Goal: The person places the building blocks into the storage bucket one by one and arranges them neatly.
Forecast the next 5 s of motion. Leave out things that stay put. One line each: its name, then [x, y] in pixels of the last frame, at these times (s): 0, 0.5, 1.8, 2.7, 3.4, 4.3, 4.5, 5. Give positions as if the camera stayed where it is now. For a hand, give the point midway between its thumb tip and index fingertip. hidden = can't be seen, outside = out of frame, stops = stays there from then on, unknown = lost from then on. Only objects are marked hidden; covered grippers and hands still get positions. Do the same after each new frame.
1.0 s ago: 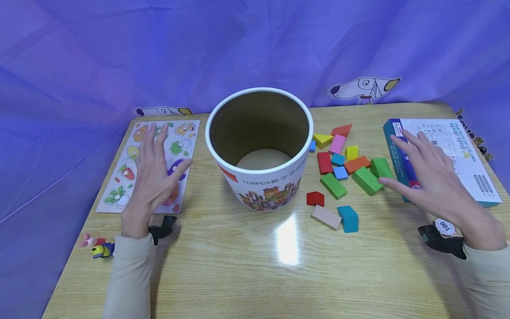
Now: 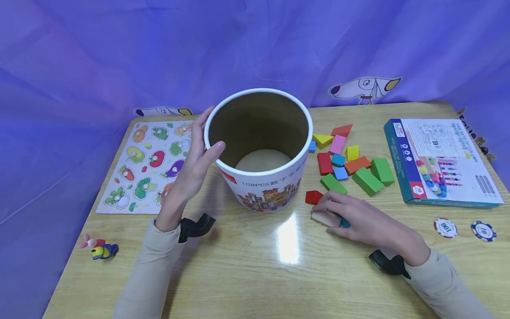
plain wooden rectangular block: [325, 218] [326, 218] [274, 142] [265, 150] hidden hidden hidden hidden
red cube block: [313, 197] [313, 197] [313, 197] [313, 197] [313, 197] [311, 200] [312, 201] [327, 180]
right hand: [318, 222] [319, 221] [271, 144] [261, 132] [329, 160] [308, 202] [307, 203] [326, 183]

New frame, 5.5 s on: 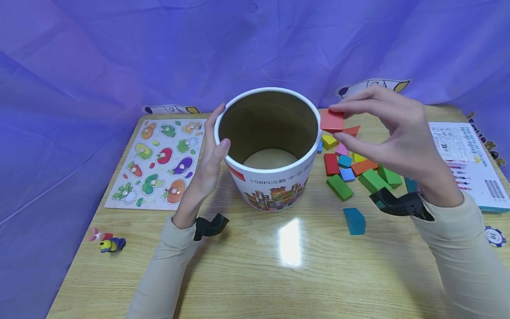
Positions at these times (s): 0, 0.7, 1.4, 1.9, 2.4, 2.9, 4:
red cube block: [331, 120] [284, 109] [278, 166] hidden hidden hidden hidden
teal wedge block: [355, 221] [355, 221] [355, 221] [355, 221] [355, 221] [347, 218] [340, 228]
right hand: [334, 126] [288, 113] [283, 115] [322, 139] [353, 213] [345, 219] [338, 228]

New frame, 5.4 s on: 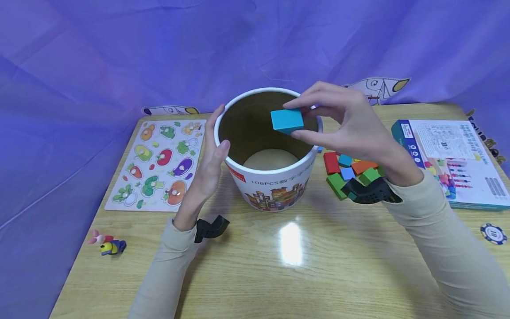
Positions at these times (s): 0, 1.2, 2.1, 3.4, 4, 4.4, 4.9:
thin green rectangular block: [337, 186] [337, 186] [337, 186] [330, 189] [330, 194] [344, 180] [347, 115]
right hand: [293, 124] [289, 108] [341, 176] [330, 189] [326, 194] [340, 179] [347, 121]

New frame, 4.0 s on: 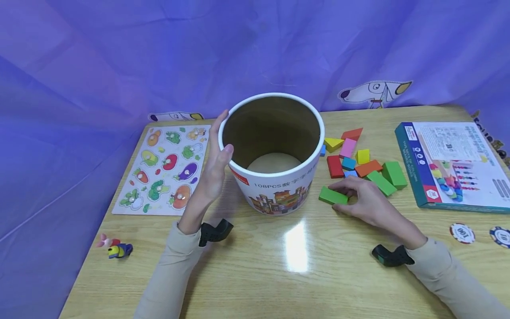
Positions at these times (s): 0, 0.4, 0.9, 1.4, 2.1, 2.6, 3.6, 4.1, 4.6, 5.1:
thin green rectangular block: [333, 197] [347, 182] [348, 117] [292, 107] [280, 111] [275, 163] stops
thick green rectangular block: [381, 183] [381, 183] [381, 183] [381, 183] [381, 183] [381, 183] [380, 185] [374, 195] [378, 207] [370, 191]
right hand: [330, 197] [343, 182] [348, 122] [289, 109] [278, 110] [307, 110] [371, 180] [361, 194] [368, 207] [363, 193]

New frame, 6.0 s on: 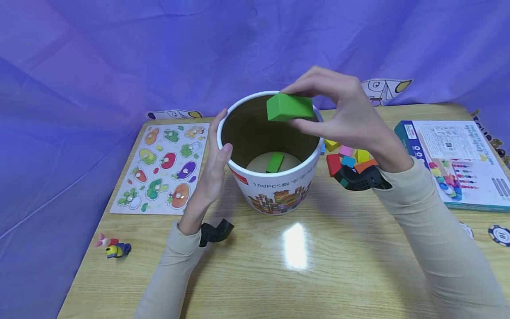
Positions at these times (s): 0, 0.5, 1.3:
thick green rectangular block: [290, 107] [282, 112] [290, 161]
right hand: [286, 111] [277, 115] [312, 113]

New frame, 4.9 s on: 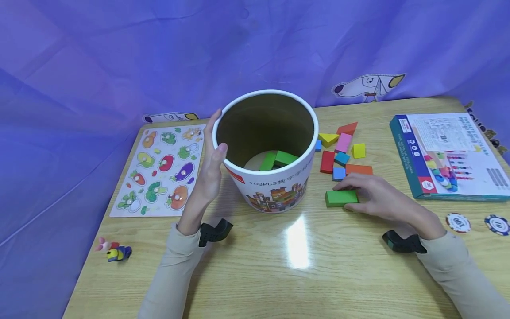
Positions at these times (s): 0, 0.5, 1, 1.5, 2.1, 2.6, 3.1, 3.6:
thick green rectangular block: [341, 198] [341, 198] [355, 173] [308, 105] [279, 112] [272, 115] [270, 117] [270, 154]
right hand: [336, 199] [334, 200] [350, 175] [310, 109] [274, 114] [267, 117] stops

